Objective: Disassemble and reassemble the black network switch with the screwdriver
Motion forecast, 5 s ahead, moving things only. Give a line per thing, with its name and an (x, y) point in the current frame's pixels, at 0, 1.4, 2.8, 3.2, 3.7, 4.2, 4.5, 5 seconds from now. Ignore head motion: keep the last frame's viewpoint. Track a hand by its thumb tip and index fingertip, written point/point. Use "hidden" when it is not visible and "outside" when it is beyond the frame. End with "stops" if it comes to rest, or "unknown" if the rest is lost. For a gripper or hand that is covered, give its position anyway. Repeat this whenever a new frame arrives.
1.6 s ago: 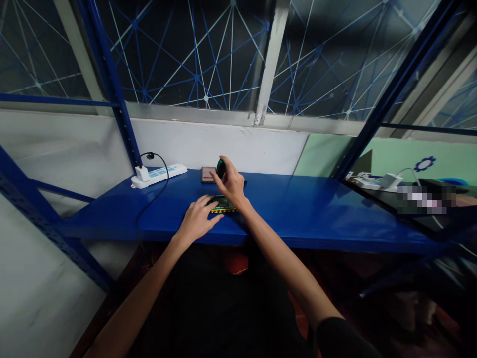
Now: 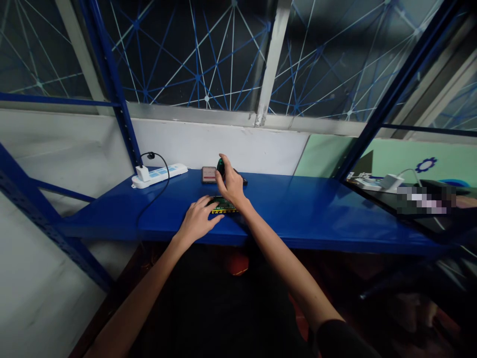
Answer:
green and black screwdriver: (221, 170) (234, 172) (251, 172) stops
right hand: (218, 172)/(221, 154) (231, 170)/(236, 162) (249, 168)/(259, 154) stops

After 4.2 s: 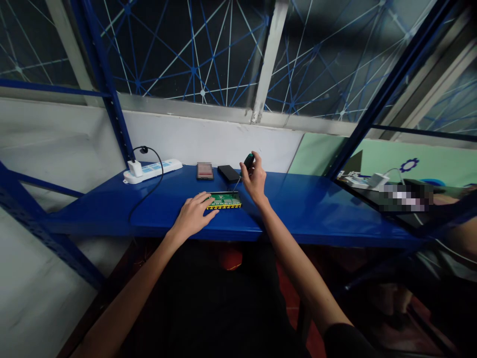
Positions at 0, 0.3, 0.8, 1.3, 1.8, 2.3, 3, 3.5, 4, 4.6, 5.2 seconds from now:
green and black screwdriver: (246, 168) (246, 169) (247, 167) (230, 176) (228, 176) (228, 176) (229, 174) (234, 171) (245, 167) stops
left hand: (217, 210)/(217, 200) (217, 210)/(217, 200) (217, 210)/(217, 200) (215, 204)/(213, 202) (211, 202)/(212, 204) (210, 202)/(211, 205) (210, 202)/(211, 207) (217, 207)/(214, 200) stops
right hand: (243, 165)/(251, 152) (243, 165)/(251, 152) (244, 164)/(254, 151) (231, 167)/(241, 159) (227, 170)/(236, 161) (226, 170)/(235, 160) (226, 172)/(235, 159) (234, 164)/(245, 152) (242, 165)/(250, 150) (241, 166)/(249, 151) (241, 167)/(247, 151)

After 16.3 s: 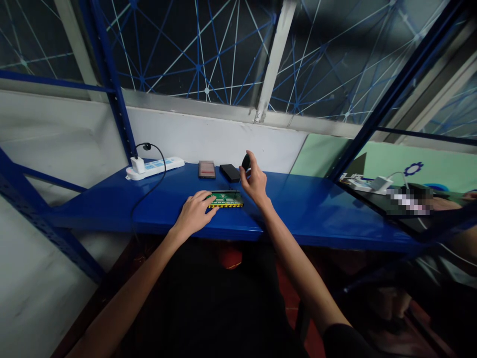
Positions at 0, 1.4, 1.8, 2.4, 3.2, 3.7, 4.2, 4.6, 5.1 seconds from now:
green and black screwdriver: (244, 166) (248, 192) stops
network switch base with circuit board: (224, 200) (226, 197) hidden hidden (269, 163) (245, 169) (241, 173) stops
black network switch cover: (230, 172) (230, 172) (230, 172) (233, 172) (234, 160) (222, 169) (226, 170) stops
left hand: (217, 206)/(218, 199) (230, 204)/(228, 191) unknown
right hand: (242, 169)/(248, 152) (247, 175)/(252, 177) unknown

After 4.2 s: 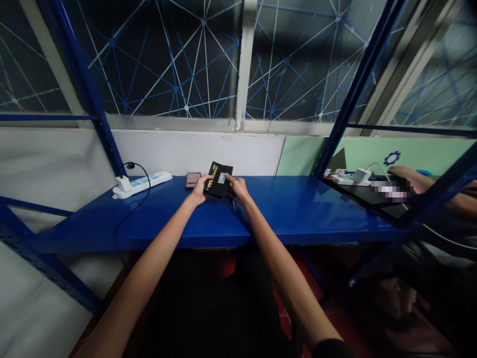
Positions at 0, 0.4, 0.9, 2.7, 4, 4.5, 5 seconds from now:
green and black screwdriver: (233, 202) (233, 202) (233, 202) (233, 202) (233, 202) (233, 202) (234, 183)
network switch base with circuit board: (221, 181) (222, 181) (222, 181) (218, 182) (221, 178) (205, 181) (195, 195)
black network switch cover: (211, 179) (214, 179) (213, 179) (216, 186) (219, 181) (203, 185) (194, 200)

